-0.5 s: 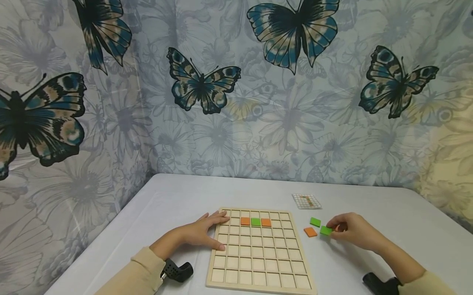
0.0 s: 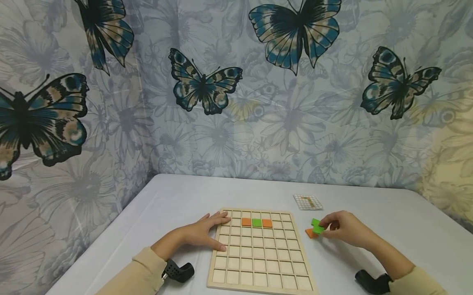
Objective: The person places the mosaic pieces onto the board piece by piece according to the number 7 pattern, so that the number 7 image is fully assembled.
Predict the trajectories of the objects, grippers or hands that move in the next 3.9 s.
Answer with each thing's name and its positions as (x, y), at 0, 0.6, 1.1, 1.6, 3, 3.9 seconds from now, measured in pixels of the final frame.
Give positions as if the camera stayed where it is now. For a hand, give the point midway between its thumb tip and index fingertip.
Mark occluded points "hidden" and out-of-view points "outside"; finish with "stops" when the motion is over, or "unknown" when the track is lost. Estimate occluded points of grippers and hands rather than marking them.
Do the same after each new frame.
green square tile: (319, 229) (304, 224) (291, 220) (281, 223) (268, 231) (268, 231)
right hand: (327, 234) (313, 228) (299, 223) (288, 225) (275, 233) (277, 232)

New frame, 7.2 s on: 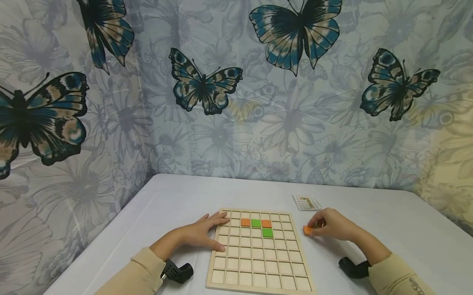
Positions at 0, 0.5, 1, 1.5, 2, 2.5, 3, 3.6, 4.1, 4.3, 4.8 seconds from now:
orange square tile: (308, 230) (298, 228) (286, 227) (279, 226) (273, 233) (270, 238) (269, 241) stops
right hand: (314, 233) (304, 231) (292, 229) (285, 229) (279, 236) (274, 242) (275, 244) (274, 245) (278, 242) (283, 237) (304, 226)

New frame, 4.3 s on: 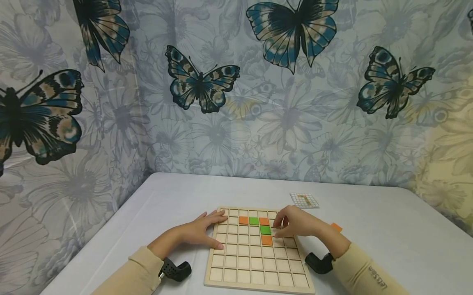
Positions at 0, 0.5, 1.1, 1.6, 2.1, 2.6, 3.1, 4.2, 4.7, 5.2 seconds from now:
green square tile: (313, 221) (313, 221) (313, 221) (313, 221) (313, 221) (314, 221) (311, 220) (294, 220) (286, 223) (278, 231)
right hand: (281, 234) (302, 223) (318, 221) (321, 225) (322, 225) (322, 225) (319, 224) (302, 225) (293, 227) (286, 234)

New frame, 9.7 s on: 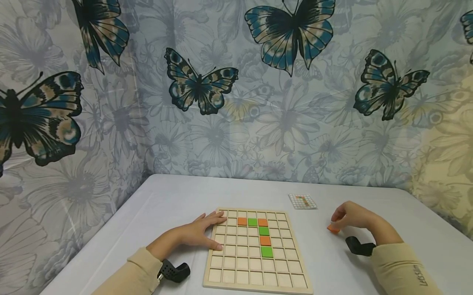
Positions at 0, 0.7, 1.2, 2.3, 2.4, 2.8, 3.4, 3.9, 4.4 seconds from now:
orange square tile: (333, 229) (332, 228) (333, 228) (320, 221) (318, 221) (311, 221) (301, 223) (292, 225) (285, 231)
right hand: (340, 226) (343, 231) (344, 231) (328, 225) (326, 225) (319, 225) (309, 225) (300, 228) (292, 233)

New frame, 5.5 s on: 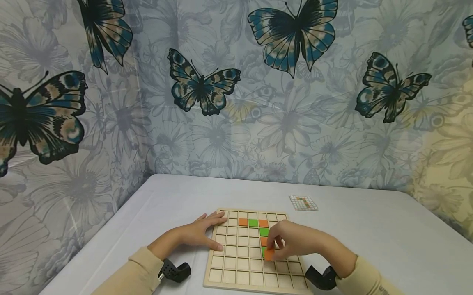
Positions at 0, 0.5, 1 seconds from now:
orange square tile: (270, 255) (268, 262) (268, 264)
right hand: (276, 257) (274, 265) (274, 269)

